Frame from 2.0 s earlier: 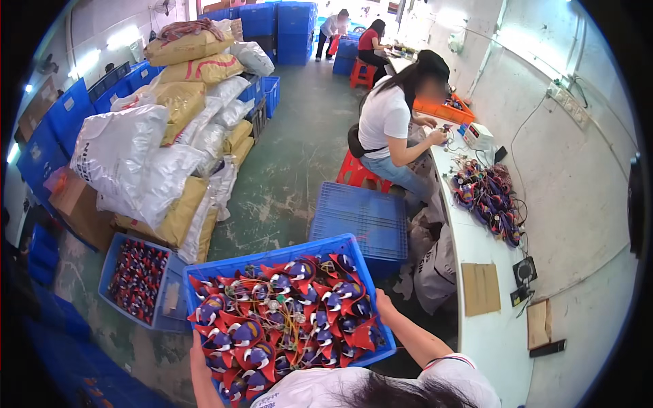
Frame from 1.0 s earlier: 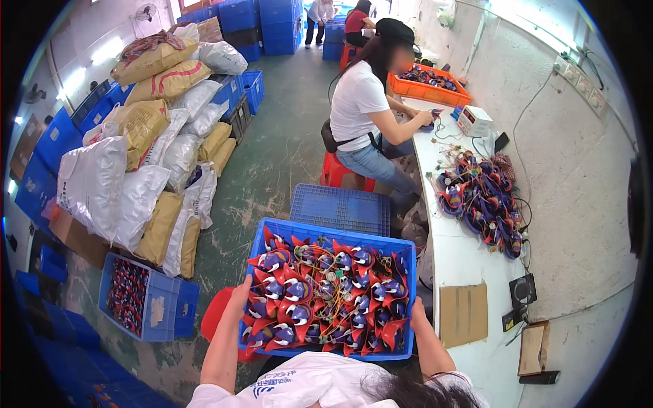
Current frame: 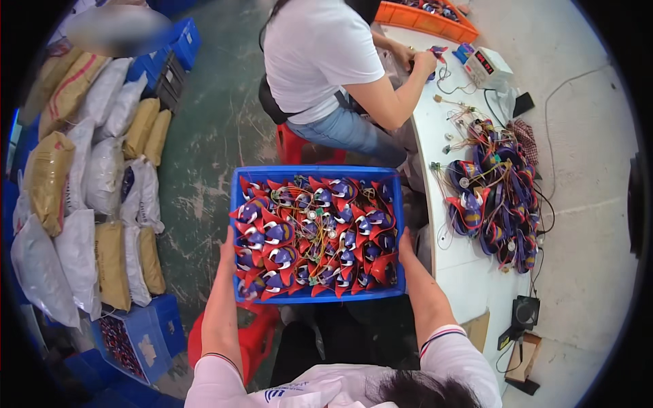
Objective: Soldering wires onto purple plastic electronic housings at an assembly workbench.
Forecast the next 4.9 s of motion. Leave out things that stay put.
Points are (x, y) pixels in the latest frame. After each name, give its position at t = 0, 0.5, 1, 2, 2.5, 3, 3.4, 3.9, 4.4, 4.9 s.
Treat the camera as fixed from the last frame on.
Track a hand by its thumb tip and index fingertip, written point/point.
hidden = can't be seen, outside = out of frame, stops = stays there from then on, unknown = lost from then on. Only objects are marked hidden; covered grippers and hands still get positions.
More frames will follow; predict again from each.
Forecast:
blue crate of red and purple toy parts: (316, 235) (328, 221) (382, 257) stops
left hand: (229, 228)/(241, 236) (231, 208)/(246, 211) (263, 305)/(249, 303) (256, 333)/(243, 330) (316, 299)/(308, 294) (295, 276)/(296, 271) (378, 339)/(374, 323) outside outside outside
right hand: (406, 226)/(397, 235) (406, 229)/(400, 239) (402, 338)/(402, 330) (348, 405)/(353, 401) (353, 390)/(360, 388) (360, 375)/(363, 376) outside outside outside outside

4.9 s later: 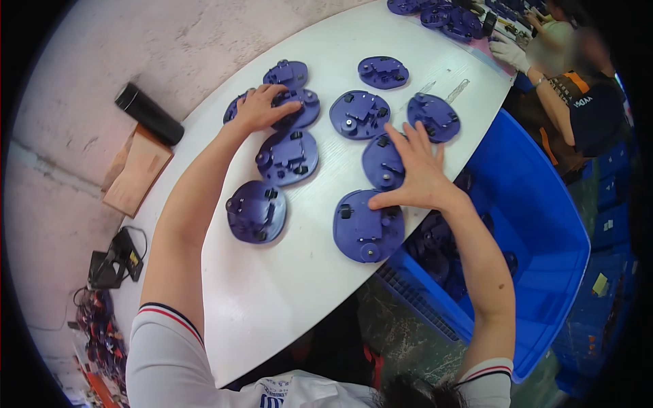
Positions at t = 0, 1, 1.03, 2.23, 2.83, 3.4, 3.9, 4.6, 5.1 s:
soldering iron: (117, 248) (117, 248) (117, 248) (126, 227) (102, 231) (113, 289) (108, 296) (141, 251) (143, 254)
purple plastic housing: (383, 72) (367, 70) (360, 71) (161, 283) (161, 283) (161, 283) (161, 283) (161, 283) (164, 276)
purple plastic housing: (256, 212) (196, 305) (201, 316) stops
purple plastic housing: (287, 157) (224, 269) stops
purple plastic housing: (386, 161) (270, 233) stops
purple plastic housing: (368, 225) (287, 299) stops
purple plastic housing: (238, 110) (193, 222) stops
purple plastic housing: (286, 75) (232, 145) stops
purple plastic housing: (297, 108) (231, 201) stops
left hand: (296, 108)/(282, 91) (242, 358)/(218, 336) (234, 362)/(209, 342) outside outside unknown
right hand: (377, 207)/(391, 129) (361, 81)/(371, 63) (349, 80)/(358, 63) (120, 233)/(127, 228) (94, 240)/(107, 244) (108, 303)/(118, 299) (103, 300)/(116, 309) (137, 255)/(136, 240) (143, 256)/(138, 245)

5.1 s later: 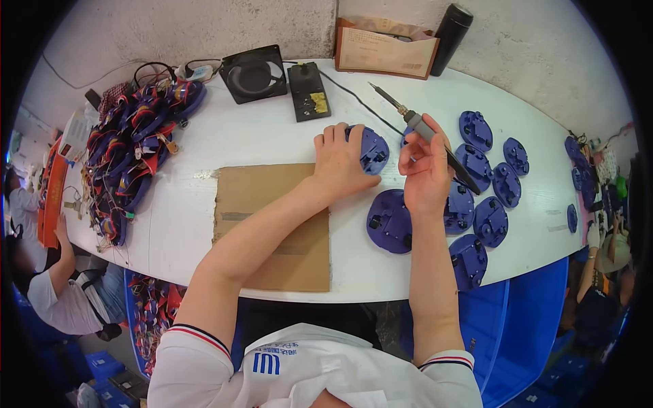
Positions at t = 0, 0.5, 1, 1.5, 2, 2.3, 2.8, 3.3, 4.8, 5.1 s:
blue crate of red and purple toy parts: (155, 316) (155, 316) (155, 316) (155, 316) (155, 316) (155, 316) (174, 330) (186, 325) stops
soldering iron: (422, 129) (362, 139) (356, 154) (357, 155) (362, 162) (367, 158) (367, 151) (373, 143) (368, 149) (362, 158)
purple plastic housing: (365, 151) (268, 239) (268, 226) (262, 231) stops
left hand: (376, 178)/(358, 126) (279, 268)/(255, 213) (283, 253)/(252, 191) (155, 239)/(118, 250) (147, 181)/(110, 190) (126, 219)/(104, 214) (216, 344)/(205, 343) (241, 371)/(246, 358) (262, 382)/(266, 379) (282, 389)/(285, 386)
right hand: (439, 136)/(425, 118) (382, 140)/(361, 125) (367, 160)/(353, 140) (373, 158)/(358, 141) (375, 161)/(360, 146) (377, 159)/(363, 142) (375, 154)/(360, 139) (383, 145)/(367, 132) (382, 149)/(370, 135) (371, 158)/(358, 145)

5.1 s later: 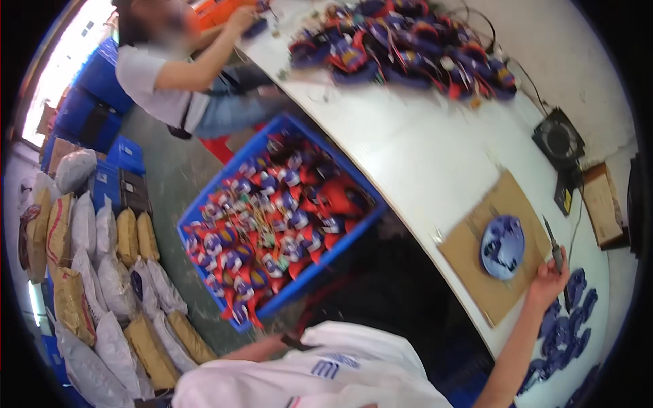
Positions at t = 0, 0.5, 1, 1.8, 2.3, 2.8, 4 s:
blue crate of red and purple toy parts: (278, 219) (278, 222) (279, 218) (281, 222) (287, 228) stops
soldering iron: (557, 257) (557, 258) (557, 260) (551, 253) (554, 249) (562, 258) (569, 265)
red and purple toy part with wires and speaker: hidden hidden hidden hidden hidden (221, 242) (436, 129)
left hand: (296, 344)/(297, 342) (369, 154)/(374, 154) (394, 126)/(410, 117) (408, 170)/(424, 161) (373, 285)/(374, 280) (236, 245)/(220, 237) (418, 136)/(434, 131)
right hand: (563, 264)/(561, 247) (566, 263)/(564, 244) (565, 266)/(563, 250) (561, 259)/(556, 244) (560, 255)/(557, 237) (565, 265)/(564, 248) (575, 275)/(575, 255)

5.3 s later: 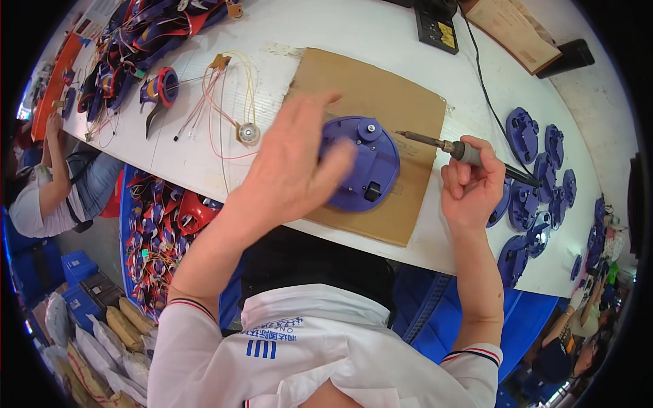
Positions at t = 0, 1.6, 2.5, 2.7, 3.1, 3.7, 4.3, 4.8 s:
soldering iron: (467, 153) (451, 161) (452, 160) (453, 160) (460, 158) (468, 157) (460, 145) (448, 156)
left hand: (347, 157)/(343, 114) (346, 159)/(350, 158) (348, 158)/(352, 157) (348, 157)/(352, 156) (347, 170)/(350, 151) (258, 230)/(272, 216) (278, 263)/(290, 255) (311, 221)/(321, 218)
right hand: (483, 150)/(463, 134) (469, 154)/(447, 146) stops

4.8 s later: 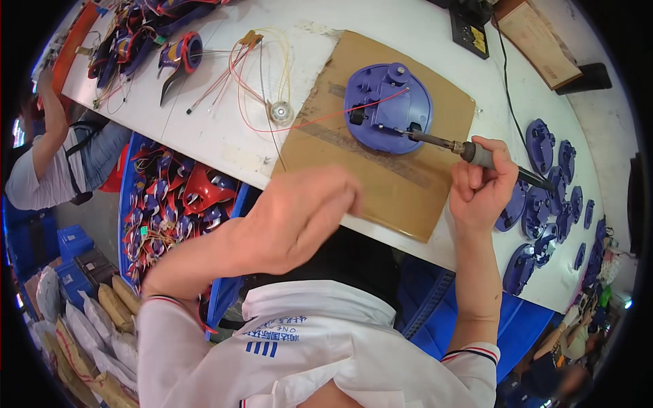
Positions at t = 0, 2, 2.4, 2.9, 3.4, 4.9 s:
soldering iron: (477, 155) (458, 148) (461, 148) (466, 148) (501, 151) (506, 150)
purple plastic housing: (388, 108) (388, 108) (388, 108) (388, 108) (388, 108) (336, 61)
red and purple toy part with wires and speaker: (182, 57) (182, 57) (182, 57) (182, 57) (182, 57) (304, 31)
left hand: (342, 205)/(352, 203) (356, 145)/(356, 153) (355, 145)/(355, 153) unknown
right hand: (499, 153)/(479, 138) (483, 143)/(461, 133) unknown

